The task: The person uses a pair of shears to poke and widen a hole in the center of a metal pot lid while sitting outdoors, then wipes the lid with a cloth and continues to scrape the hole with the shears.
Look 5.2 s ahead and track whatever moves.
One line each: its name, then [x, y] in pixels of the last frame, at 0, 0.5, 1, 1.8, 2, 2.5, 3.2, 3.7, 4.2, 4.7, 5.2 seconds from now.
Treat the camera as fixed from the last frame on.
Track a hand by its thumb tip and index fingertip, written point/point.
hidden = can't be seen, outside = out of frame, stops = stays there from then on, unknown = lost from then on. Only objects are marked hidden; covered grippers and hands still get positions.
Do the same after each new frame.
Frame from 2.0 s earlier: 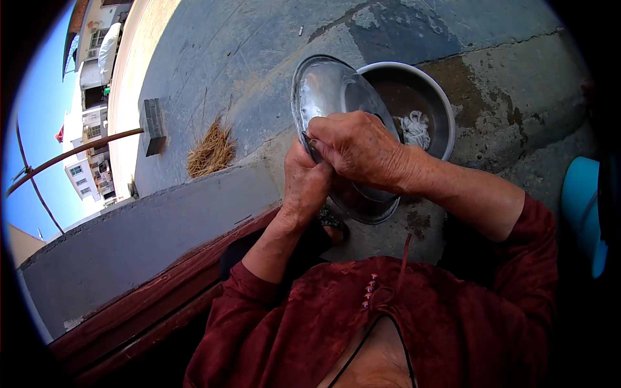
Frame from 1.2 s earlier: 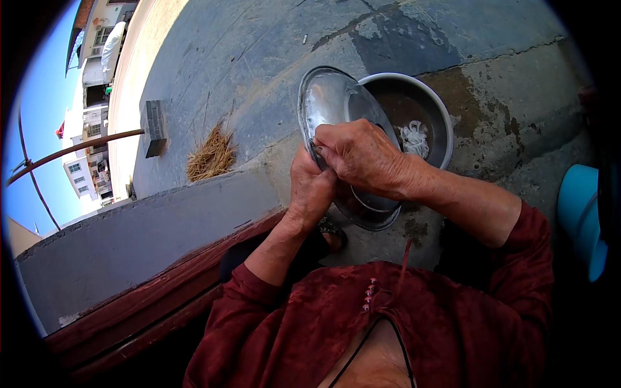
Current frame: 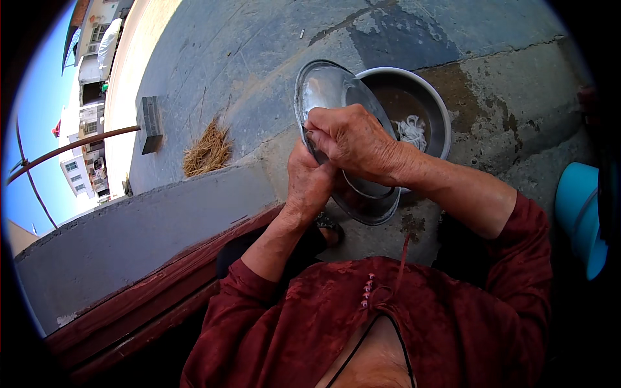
round metal pot lid: [347, 143] [347, 142] [354, 144] [352, 142] [343, 140] [336, 137] [334, 137] [334, 135] [332, 131] stops
metal shears with loop handles: [350, 175] [359, 177] [339, 136] [355, 134] [355, 116] [346, 132] [338, 142] [335, 135] [334, 134] [331, 120] [331, 122]
left hand: [341, 146]/[332, 133] [344, 148]/[335, 135] [350, 153]/[340, 137] [342, 157]/[337, 138] [330, 154]/[322, 136] [314, 150]/[297, 131] [318, 150]/[304, 134] [317, 149]/[304, 129] stops
right hand: [319, 137]/[323, 136] [321, 140]/[324, 138] [311, 104]/[317, 105] [324, 104]/[325, 99] [327, 92]/[323, 91] [313, 114]/[307, 114] [307, 138]/[306, 134] [302, 130]/[304, 131] [302, 129]/[306, 127] [302, 128]/[303, 126] [302, 109]/[304, 110]

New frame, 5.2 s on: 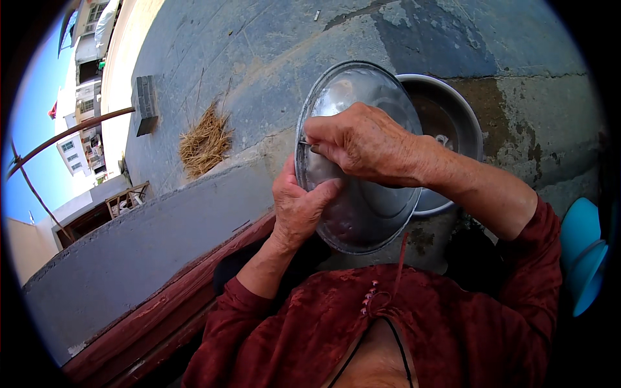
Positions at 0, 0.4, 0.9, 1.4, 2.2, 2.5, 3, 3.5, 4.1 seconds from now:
round metal pot lid: [359, 157] [359, 158] [357, 157] [358, 158] [363, 163] [365, 167] stops
metal shears with loop handles: [363, 151] [362, 152] [361, 148] [370, 136] [384, 132] [388, 142] [390, 165] [392, 158] [386, 154]
left hand: [340, 181]/[325, 149] [338, 180]/[323, 150] [338, 180]/[322, 151] [338, 179]/[324, 150] [347, 178]/[334, 151] [350, 178]/[337, 150] [352, 172]/[340, 145] [352, 175]/[340, 150] [346, 174]/[333, 147]
right hand: [327, 131]/[329, 131] [322, 132]/[326, 132] [322, 146]/[329, 146] [324, 131]/[330, 127] [335, 142]/[332, 135] [335, 143]/[333, 139] [327, 155]/[330, 151] [329, 142]/[337, 137] [325, 150]/[332, 140]

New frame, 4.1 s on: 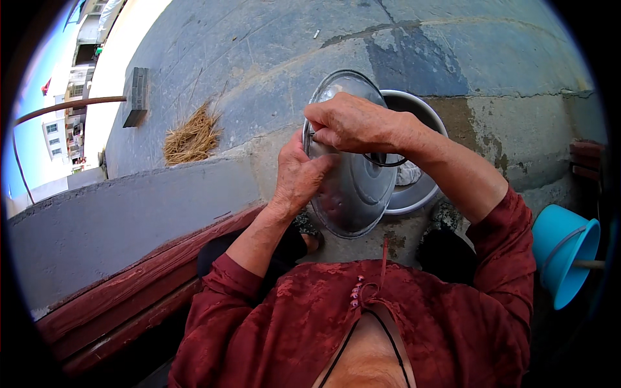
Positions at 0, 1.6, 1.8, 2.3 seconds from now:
metal shears with loop handles: [369, 141] [377, 101] [391, 82] [385, 100]
left hand: [335, 156]/[325, 136] [347, 154]/[338, 131] [348, 157]/[340, 139] [341, 152]/[333, 136]
right hand: [320, 133]/[327, 127] [334, 123]/[340, 120] [343, 94]/[350, 92] [340, 105]/[344, 100]

